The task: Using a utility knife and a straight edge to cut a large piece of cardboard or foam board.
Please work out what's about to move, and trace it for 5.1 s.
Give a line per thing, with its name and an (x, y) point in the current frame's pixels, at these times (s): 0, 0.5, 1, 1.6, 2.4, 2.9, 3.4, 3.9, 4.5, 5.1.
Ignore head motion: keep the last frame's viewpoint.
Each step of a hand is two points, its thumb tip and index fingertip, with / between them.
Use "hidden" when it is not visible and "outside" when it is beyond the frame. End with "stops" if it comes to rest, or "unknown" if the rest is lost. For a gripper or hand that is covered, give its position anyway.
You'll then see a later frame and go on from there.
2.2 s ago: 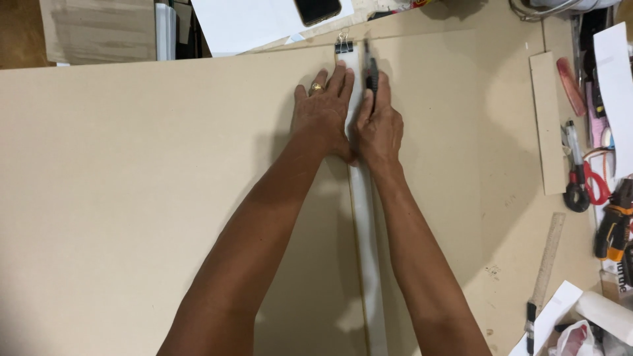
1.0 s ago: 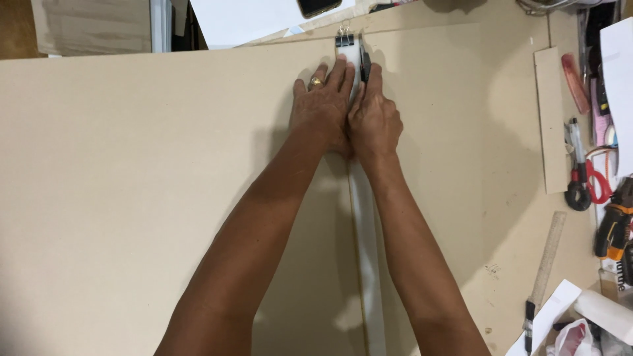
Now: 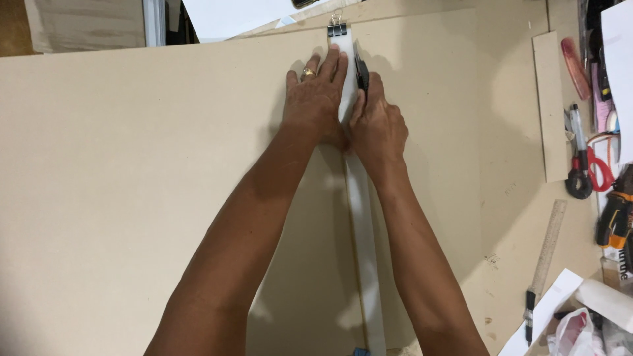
black utility knife: (361, 72) (369, 131) (368, 139) (378, 224) (383, 271) (382, 268) (391, 344) outside outside (391, 158)
left hand: (350, 150)/(344, 54) (351, 155)/(344, 55) (359, 254)/(354, 182) (356, 255)/(355, 182) (368, 331)/(363, 260) (367, 336)/(363, 260) (370, 336)/(364, 261) (367, 336)/(362, 261) (367, 328)/(363, 255) (353, 151)/(340, 61)
right hand: (362, 93)/(370, 76) (369, 153)/(378, 132) (366, 160)/(376, 140) (378, 246)/(383, 224) (384, 292)/(389, 269) (382, 290)/(389, 266) outside/(398, 343) outside outside (389, 176)/(395, 148)

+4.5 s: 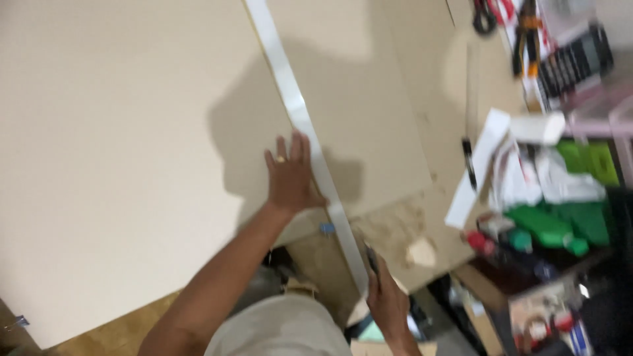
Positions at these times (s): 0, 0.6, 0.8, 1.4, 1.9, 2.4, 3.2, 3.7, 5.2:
black utility knife: (371, 258) (291, 18) outside outside outside outside outside outside (274, 18)
left hand: (326, 206)/(304, 137) (262, 27)/outside (261, 27)/outside (259, 25)/outside (260, 26)/outside (256, 25)/outside (257, 27)/outside (259, 30)/outside (283, 112)/(262, 32)
right hand: (371, 277)/(376, 254) (292, 35)/(294, 9) outside outside outside outside outside outside (277, 33)/(286, 24)

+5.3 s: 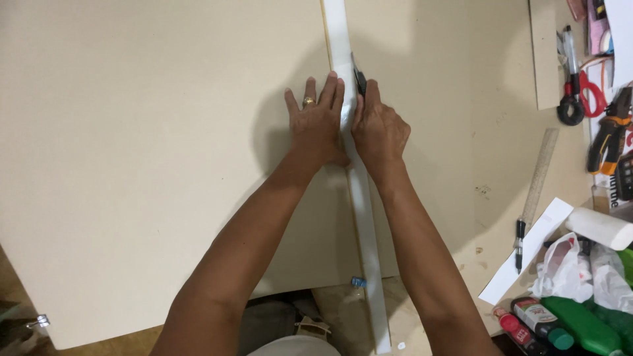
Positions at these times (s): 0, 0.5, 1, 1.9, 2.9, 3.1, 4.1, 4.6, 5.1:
black utility knife: (359, 80) (370, 156) (374, 185) (390, 302) (394, 315) (412, 286) outside outside (354, 11)
left hand: (344, 166)/(341, 84) (351, 172)/(342, 82) (351, 230)/(355, 160) (362, 249)/(353, 172) (362, 245)/(348, 167) (353, 192)/(347, 152) (343, 88)/outside (339, 86)/outside (334, 83)/outside
right hand: (360, 96)/(369, 88) (371, 175)/(381, 159) (372, 200)/(384, 187) (389, 318)/(398, 302) (394, 331)/(398, 311) (411, 295)/(413, 277) outside outside (358, 26)/(364, 30)

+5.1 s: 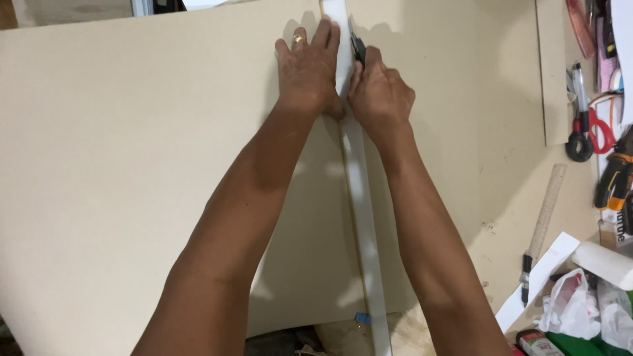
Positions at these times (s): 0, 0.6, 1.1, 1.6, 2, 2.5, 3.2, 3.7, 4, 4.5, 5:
black utility knife: (358, 48) (366, 122) (366, 131) (384, 262) (383, 261) (392, 323) (392, 342) (405, 266) (378, 113) (357, 25) (352, 18)
left hand: (336, 119)/(334, 24) (345, 121)/(330, 33) (353, 222)/(349, 143) (359, 225)/(349, 149) (365, 295)/(361, 222) (368, 299)/(360, 225) (367, 297)/(357, 223) (359, 212)/(340, 141) (351, 145)/(336, 42) (348, 141)/(334, 38) (346, 139)/(334, 35)
right hand: (362, 64)/(367, 67) (367, 140)/(374, 137) (366, 147)/(372, 147) (384, 278)/(387, 270) (383, 278)/(387, 269) (392, 340)/(395, 324) outside/(397, 339) (403, 281)/(408, 258) (375, 132)/(382, 107) (358, 40)/(364, 22) (351, 34)/(355, 19)

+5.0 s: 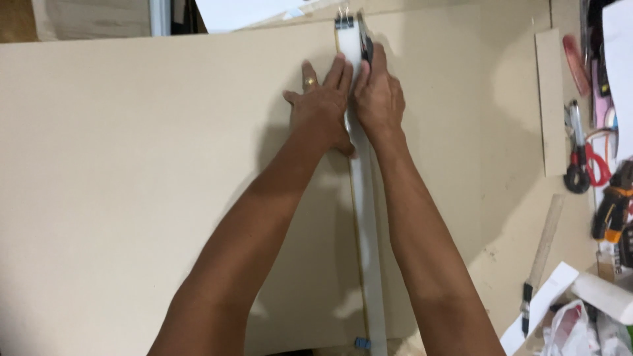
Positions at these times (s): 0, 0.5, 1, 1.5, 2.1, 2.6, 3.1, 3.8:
black utility knife: (366, 46) (366, 49) (372, 52) (367, 49) (368, 61) (378, 158) (379, 178) (393, 324)
left hand: (356, 159)/(349, 62) (356, 160)/(349, 63) (357, 158)/(349, 60) (355, 159)/(348, 62) (354, 158)/(347, 62) (353, 161)/(346, 64) (364, 280)/(362, 202) (362, 280)/(363, 203)
right hand: (366, 61)/(369, 48) (366, 63)/(371, 51) (371, 65)/(375, 48) (366, 60)/(372, 51) (369, 72)/(372, 68) (376, 173)/(382, 160) (375, 186)/(383, 171) (385, 331)/(393, 309)

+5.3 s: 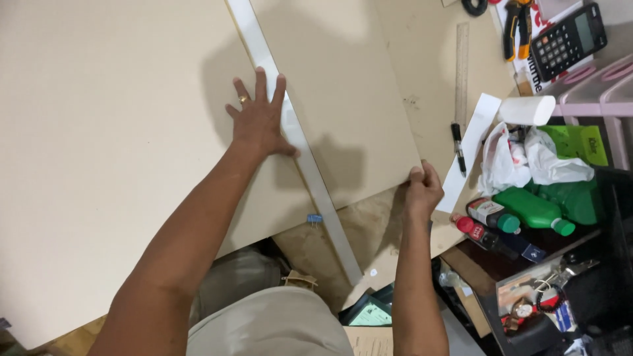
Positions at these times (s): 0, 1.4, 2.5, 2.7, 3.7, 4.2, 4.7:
black utility knife: (430, 228) (430, 228) (430, 228) (430, 228) (430, 228) (422, 229) (383, 212)
black marker pen: (459, 149) (407, 123) (413, 88) (463, 100) (467, 110) (470, 115) (470, 115)
narrow beige cardboard panel: (334, 64) (350, 47) (350, 47) (350, 47) (385, 26) (391, 25) (391, 25)
left hand: (298, 158)/(280, 78) (290, 155)/(294, 78) (290, 154)/(296, 76) (291, 155)/(296, 77) (292, 156)/(282, 69) (288, 162)/(270, 77) (258, 72)/(229, 3)
right hand: (416, 171)/(423, 163) (396, 109)/(398, 104) (404, 85)/(401, 96) (451, 113)/(455, 114) (443, 88)/(450, 99) (422, 235)/(435, 232) (386, 230)/(389, 213)

